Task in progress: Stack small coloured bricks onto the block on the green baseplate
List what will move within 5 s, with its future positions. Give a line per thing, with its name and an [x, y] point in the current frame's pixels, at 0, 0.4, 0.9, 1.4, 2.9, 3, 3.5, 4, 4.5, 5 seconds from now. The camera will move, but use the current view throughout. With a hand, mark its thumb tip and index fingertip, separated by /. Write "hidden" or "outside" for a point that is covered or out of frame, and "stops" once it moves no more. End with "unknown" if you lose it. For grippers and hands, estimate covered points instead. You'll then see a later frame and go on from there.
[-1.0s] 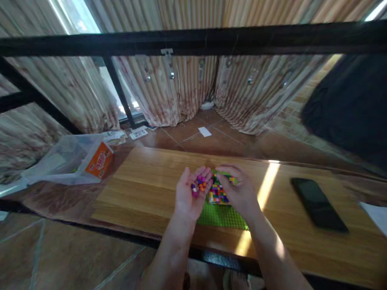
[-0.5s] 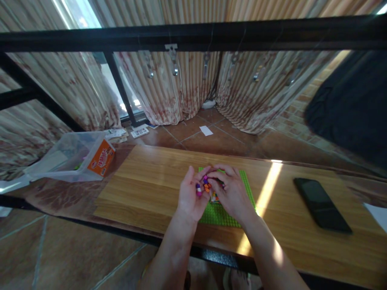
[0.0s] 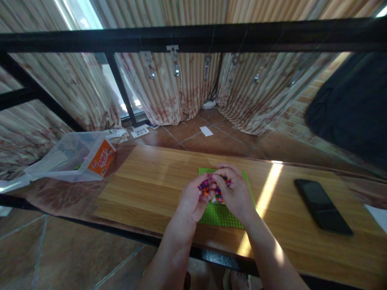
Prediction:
handful of small coloured bricks: [205, 188] hidden hidden hidden [212, 185] [212, 185] [197, 185] hidden hidden hidden
left hand: [207, 174]/[211, 177] [214, 176]/[213, 181] [205, 175]/[209, 178] [205, 176]/[212, 177] [194, 166]/[216, 164] [194, 166]/[216, 165] [187, 169]/[199, 168] [208, 180]/[208, 180] [214, 179]/[211, 182] [214, 178]/[210, 182]
right hand: [216, 175]/[213, 177] [216, 177]/[210, 174] [220, 175]/[218, 173] [217, 176]/[214, 176] [225, 181]/[215, 175] [223, 184]/[213, 177] [230, 176]/[226, 171] [220, 181]/[212, 180] stops

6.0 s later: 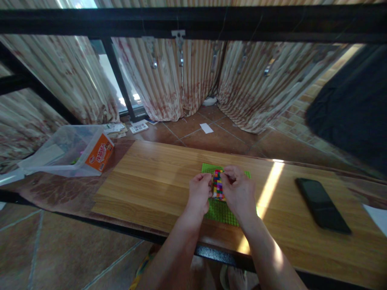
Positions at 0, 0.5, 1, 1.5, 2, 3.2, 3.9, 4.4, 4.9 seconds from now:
left hand: [214, 173]/[211, 178] [192, 162]/[211, 164] [194, 163]/[211, 165] [217, 173]/[213, 177] [219, 172]/[216, 176] [219, 170]/[215, 176] [193, 158]/[216, 158] [193, 160]/[213, 160] [190, 163]/[201, 164]
right hand: [224, 174]/[222, 170] [216, 177]/[208, 173] [221, 174]/[215, 173] [224, 175]/[217, 174] [222, 176]/[218, 176] [223, 177]/[215, 178] [219, 182]/[212, 178] [226, 178]/[219, 175] [227, 176]/[222, 175]

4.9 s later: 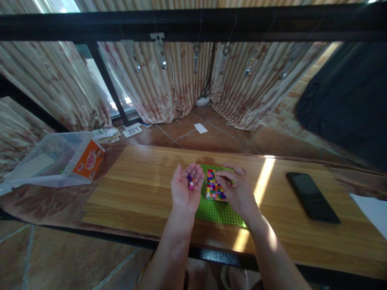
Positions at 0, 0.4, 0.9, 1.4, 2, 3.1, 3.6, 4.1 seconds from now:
left hand: [181, 165]/[193, 166] [181, 166]/[193, 167] [183, 166]/[195, 168] [185, 167]/[196, 168] [186, 167]/[199, 168] [184, 168]/[193, 169] [193, 171]/[198, 171] [192, 171]/[197, 172]
right hand: [219, 176]/[215, 175] [216, 176]/[215, 173] [214, 176]/[215, 172] [217, 173]/[216, 171] [216, 173]/[216, 171] [236, 173]/[230, 170] [220, 177]/[214, 177] [220, 175]/[216, 178]

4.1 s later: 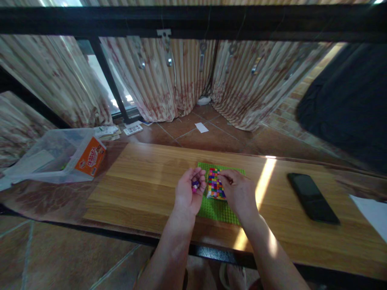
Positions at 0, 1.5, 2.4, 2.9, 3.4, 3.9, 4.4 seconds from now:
handful of small coloured bricks: [196, 184] [203, 184] [198, 185] [196, 186] [197, 185] [199, 186] [207, 188]
left hand: [193, 170]/[199, 170] [190, 162]/[209, 163] [194, 169]/[201, 170] [194, 169]/[200, 170] [192, 168]/[201, 169] [191, 165]/[206, 167] [194, 163]/[215, 165]
right hand: [221, 174]/[217, 177] [222, 174]/[216, 168] [227, 177]/[219, 175] [224, 175]/[219, 173] [224, 171]/[224, 167] [222, 171]/[220, 169] [210, 181]/[206, 179]

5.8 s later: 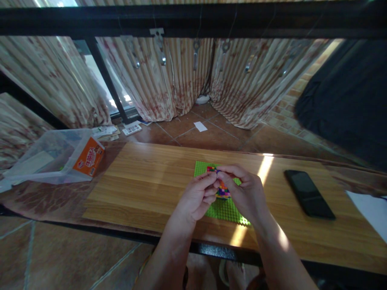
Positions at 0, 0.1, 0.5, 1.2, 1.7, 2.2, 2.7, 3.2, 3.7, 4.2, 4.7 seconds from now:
left hand: [220, 176]/[219, 181] [221, 177]/[219, 181] [205, 168]/[205, 172] [201, 169]/[201, 171] [206, 170]/[204, 173] [219, 173]/[216, 180] [216, 168]/[224, 178] [197, 166]/[206, 169] [194, 166]/[202, 169] [196, 167]/[203, 170] [191, 162]/[208, 164]
right hand: [221, 173]/[216, 170] [221, 174]/[216, 173] [237, 168]/[233, 167] [221, 174]/[221, 171] [218, 174]/[220, 169] [231, 173]/[226, 167] [227, 176]/[223, 173] [229, 174]/[225, 173] [223, 173]/[221, 170] [221, 174]/[222, 166] [231, 172]/[229, 165]

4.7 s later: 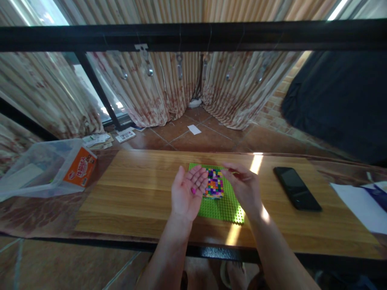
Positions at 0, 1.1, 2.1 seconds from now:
handful of small coloured bricks: [194, 190] [199, 173] hidden
left hand: [183, 167]/[199, 168] [203, 176]/[201, 174] [200, 184]/[199, 174]
right hand: [222, 173]/[220, 166] [220, 176]/[216, 175] [214, 175]/[217, 169]

